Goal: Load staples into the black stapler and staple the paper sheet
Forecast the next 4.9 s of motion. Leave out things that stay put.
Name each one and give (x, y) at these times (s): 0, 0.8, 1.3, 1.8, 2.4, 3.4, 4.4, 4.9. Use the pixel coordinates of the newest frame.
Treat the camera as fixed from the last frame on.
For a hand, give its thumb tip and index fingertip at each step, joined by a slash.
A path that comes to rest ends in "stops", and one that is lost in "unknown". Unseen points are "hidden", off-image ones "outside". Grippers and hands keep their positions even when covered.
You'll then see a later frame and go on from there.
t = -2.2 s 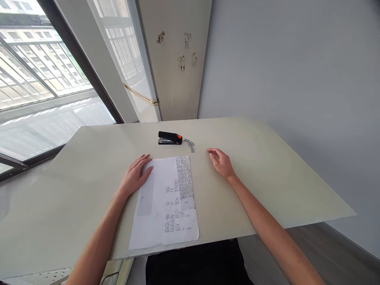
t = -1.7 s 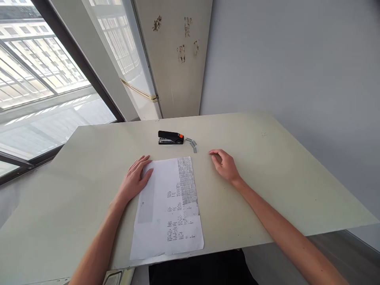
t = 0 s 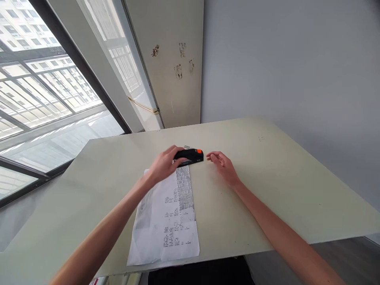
black stapler: (189, 157) (220, 180) stops
silver staple strip: (193, 156) (193, 156) (193, 156) (193, 156) (193, 152) (191, 176) (194, 181) (196, 181)
left hand: (185, 158)/(186, 153) (207, 186)/(206, 178) (210, 183)/(206, 181) (199, 185)/(197, 183) (196, 154)/(189, 157) (189, 177)/(192, 175) (193, 182)/(194, 181) (196, 181)/(196, 180)
right hand: (212, 157)/(208, 157) (226, 176)/(221, 177) (231, 167)/(221, 170) (221, 182)/(221, 178) stops

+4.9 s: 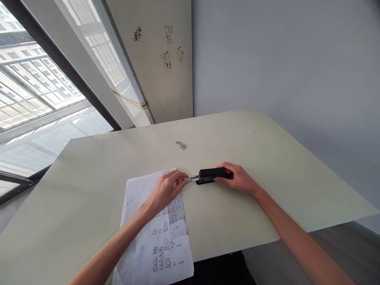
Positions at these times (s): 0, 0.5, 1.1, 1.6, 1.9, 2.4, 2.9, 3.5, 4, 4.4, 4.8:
black stapler: (214, 175) (214, 176) (214, 175) (215, 175) (214, 175) (214, 178) (215, 200) (214, 202) (208, 205) (206, 206) (205, 207)
white paper sheet with writing: (156, 226) (156, 226) (156, 226) (156, 226) (156, 226) (157, 225) (167, 217) (168, 217) (171, 216) stops
left hand: (188, 180)/(188, 179) (189, 181)/(188, 180) (197, 182)/(192, 177) (204, 178)/(195, 174) (171, 205)/(173, 205) (146, 273)/(172, 240) (158, 263)/(187, 235) (186, 258)/(193, 224) (196, 246)/(205, 216) (196, 246)/(205, 218) unknown
right hand: (215, 178)/(215, 174) (215, 179)/(215, 173) (215, 178)/(214, 173) (215, 178)/(215, 173) (214, 178)/(214, 174) (215, 182)/(215, 177) (216, 206)/(214, 198) (218, 188)/(213, 186) (190, 183)/(190, 180) (190, 189)/(188, 182) (188, 191)/(188, 182)

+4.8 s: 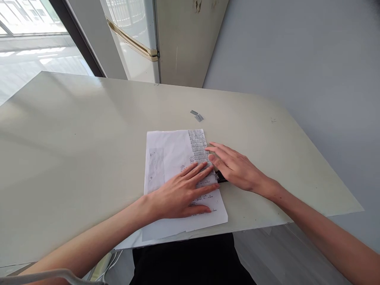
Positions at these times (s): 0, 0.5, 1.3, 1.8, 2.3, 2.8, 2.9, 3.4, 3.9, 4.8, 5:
black stapler: (224, 177) (222, 179) (223, 178) (223, 180) (223, 177) (223, 174) (228, 172) (238, 167) (238, 144) (241, 140) (243, 141)
white paper sheet with writing: (182, 182) (183, 182) (183, 184) (184, 183) (183, 182) (182, 181) (181, 180) (174, 178) (172, 176) (170, 168) (169, 164)
right hand: (210, 157)/(203, 151) (209, 158)/(204, 152) (213, 159)/(205, 153) (213, 159)/(205, 154) (212, 161)/(203, 151) (216, 153)/(206, 147) (224, 156)/(212, 152) (239, 170)/(235, 164) (235, 148)/(235, 142) (240, 143)/(237, 136) (253, 133)/(241, 134)

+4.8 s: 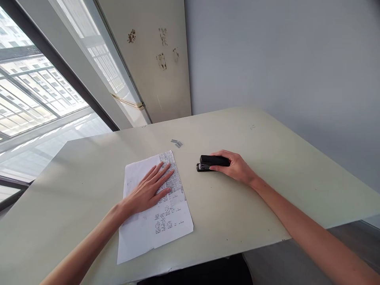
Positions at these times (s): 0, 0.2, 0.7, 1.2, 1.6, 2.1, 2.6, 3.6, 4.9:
black stapler: (214, 163) (215, 164) (215, 163) (214, 162) (223, 148) (248, 149) (223, 149) (181, 169) (176, 169)
white paper sheet with writing: (154, 203) (152, 199) (153, 199) (153, 200) (211, 196) (258, 172) (275, 170) stops
left hand: (169, 191)/(175, 170) (169, 187)/(175, 168) (170, 189)/(170, 167) (140, 205)/(145, 181) (197, 204)/(199, 175) (241, 178)/(246, 162) (216, 189)/(224, 172) (156, 159)/(160, 158) (147, 160)/(154, 161)
right hand: (211, 167)/(211, 159) (220, 155)/(215, 156) (225, 148)/(219, 152) (212, 166)/(214, 163) (223, 152)/(225, 149) (247, 154)/(249, 150) (220, 155)/(224, 150) (184, 170)/(181, 165) (184, 172)/(172, 170)

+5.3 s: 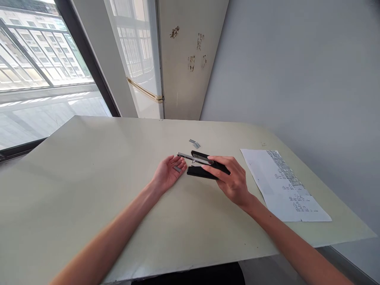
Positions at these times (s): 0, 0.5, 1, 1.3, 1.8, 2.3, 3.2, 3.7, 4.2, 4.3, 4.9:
black stapler: (207, 165) (207, 159) (190, 151) (180, 148) (174, 145) (174, 145) (174, 147) (176, 148) (177, 150) (176, 149) (174, 144)
silver staple strip: (177, 169) hidden hidden hidden (171, 166) (242, 139) (249, 144) stops
left hand: (176, 156)/(179, 156) (182, 162)/(181, 147) (173, 160)/(171, 144) (159, 148)/(158, 143) (163, 150)/(175, 150) (160, 144)/(160, 143) (159, 152)/(152, 139) (157, 152)/(155, 144) (167, 157)/(164, 148) (168, 157)/(165, 151) (167, 151)/(164, 148)
right hand: (214, 170)/(202, 168) (207, 163)/(207, 156) (188, 155)/(191, 147) (178, 150)/(181, 144) (170, 166)/(171, 161) (239, 139)/(239, 141) (185, 155)/(181, 143) (184, 155)/(180, 144) (191, 159)/(189, 145) (195, 165)/(192, 150) (273, 200)/(267, 184)

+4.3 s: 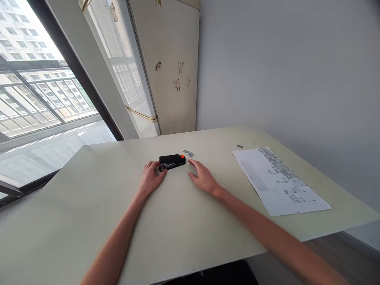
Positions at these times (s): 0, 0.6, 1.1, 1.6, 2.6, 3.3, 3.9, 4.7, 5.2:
black stapler: (172, 162) (171, 157) (167, 157) (167, 157) (212, 175) (213, 175) stops
white paper sheet with writing: (275, 180) (276, 177) (194, 203) (169, 211) (166, 209) stops
silver staple strip: (189, 155) (189, 155) (189, 155) (189, 155) (185, 153) (180, 163) (179, 164) (176, 165) (183, 162)
left hand: (165, 170)/(163, 165) (164, 164)/(162, 162) (162, 175)/(159, 168) (164, 179)/(163, 175) (185, 158)/(183, 154) (184, 159)/(184, 167) (194, 181)/(190, 182) (177, 168)/(183, 167) (182, 165)/(186, 164)
right hand: (191, 173)/(187, 160) (269, 197)/(263, 183) (212, 210)/(204, 192) (198, 186)/(191, 177) (213, 178)/(211, 174) (222, 161)/(216, 167) (216, 177)/(216, 174) stops

